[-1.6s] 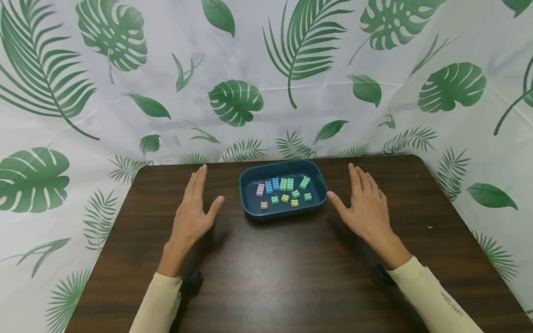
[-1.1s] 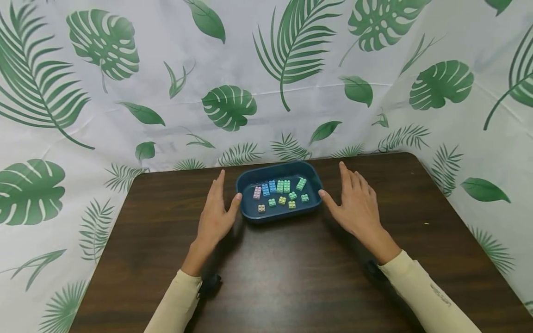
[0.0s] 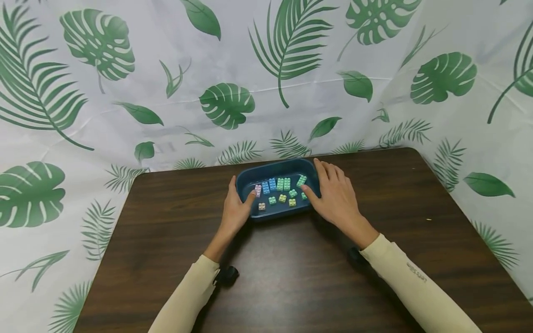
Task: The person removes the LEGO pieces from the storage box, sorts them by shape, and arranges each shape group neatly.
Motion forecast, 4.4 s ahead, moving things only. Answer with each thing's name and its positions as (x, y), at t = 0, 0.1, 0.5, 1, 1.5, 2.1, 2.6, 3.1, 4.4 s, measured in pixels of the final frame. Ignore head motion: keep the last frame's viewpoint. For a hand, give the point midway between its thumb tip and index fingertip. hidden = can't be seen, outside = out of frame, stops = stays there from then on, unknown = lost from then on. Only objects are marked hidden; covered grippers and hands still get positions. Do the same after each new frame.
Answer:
mint green 2x4 LEGO brick: (286, 184) (286, 184) (286, 184) (286, 184) (286, 184) (285, 183) (286, 183) (286, 183) (281, 197)
right hand: (311, 173) (309, 172) (297, 173) (288, 176) (287, 179) (288, 182) (288, 183) (288, 186) (283, 199)

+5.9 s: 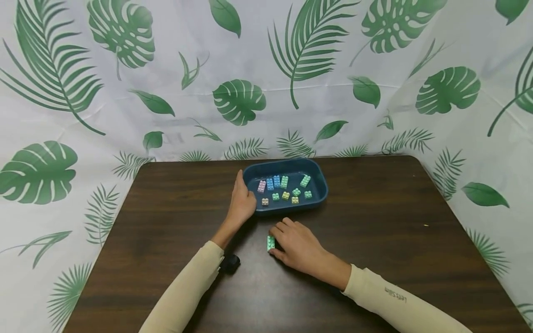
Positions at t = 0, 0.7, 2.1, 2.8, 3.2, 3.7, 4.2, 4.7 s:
mint green 2x4 LEGO brick: (305, 180) hidden (306, 180) (305, 180) (300, 179) (294, 187) (291, 210) (290, 234)
right hand: (273, 244) (294, 190) (306, 178) (304, 179) (301, 179) (295, 189) (293, 213) (290, 235)

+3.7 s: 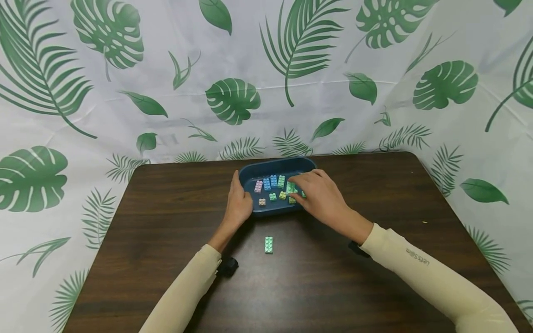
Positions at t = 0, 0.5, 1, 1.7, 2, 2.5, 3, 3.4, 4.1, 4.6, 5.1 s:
mint green 2x4 LEGO brick: (291, 187) (287, 212) (287, 235) (284, 245) stops
right hand: (291, 189) (289, 214) (287, 236) (284, 246) (284, 246) (283, 236) (282, 202) (280, 182) stops

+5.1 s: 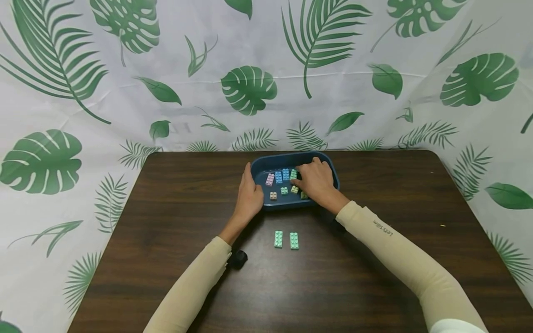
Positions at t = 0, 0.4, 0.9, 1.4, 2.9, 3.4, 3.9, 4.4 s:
mint green 2x4 LEGO brick: (293, 174) (296, 173) (306, 180) (308, 210) (308, 239) stops
right hand: (296, 176) (300, 175) (307, 183) (310, 213) (310, 241) (310, 241) (306, 236) (308, 197)

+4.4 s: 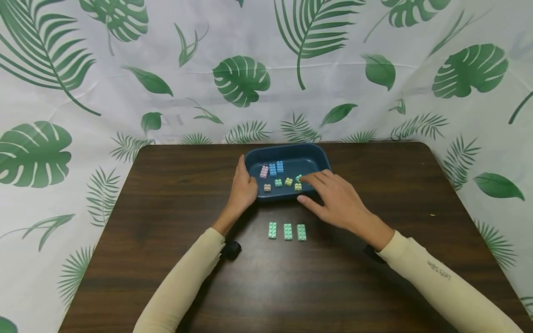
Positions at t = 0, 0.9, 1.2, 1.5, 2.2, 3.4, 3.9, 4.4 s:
blue 2x4 LEGO brick: (280, 166) (280, 166) (280, 166) (280, 166) (280, 166) (307, 180) (315, 211) (316, 229)
right hand: (301, 190) (286, 161) (285, 161) (283, 163) (282, 165) (308, 183) (317, 212) (316, 230)

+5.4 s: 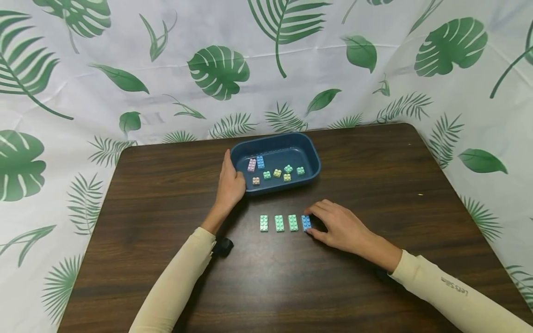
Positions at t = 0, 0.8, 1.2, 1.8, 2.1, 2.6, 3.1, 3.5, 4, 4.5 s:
blue 2x4 LEGO brick: (261, 161) (261, 161) (261, 161) (261, 161) (261, 161) (259, 161) (258, 162) (260, 162) (267, 160) (298, 186)
right hand: (307, 223) (298, 201) (282, 174) (261, 152) (259, 154) (260, 161) (262, 164) (264, 164) (271, 160) (304, 189)

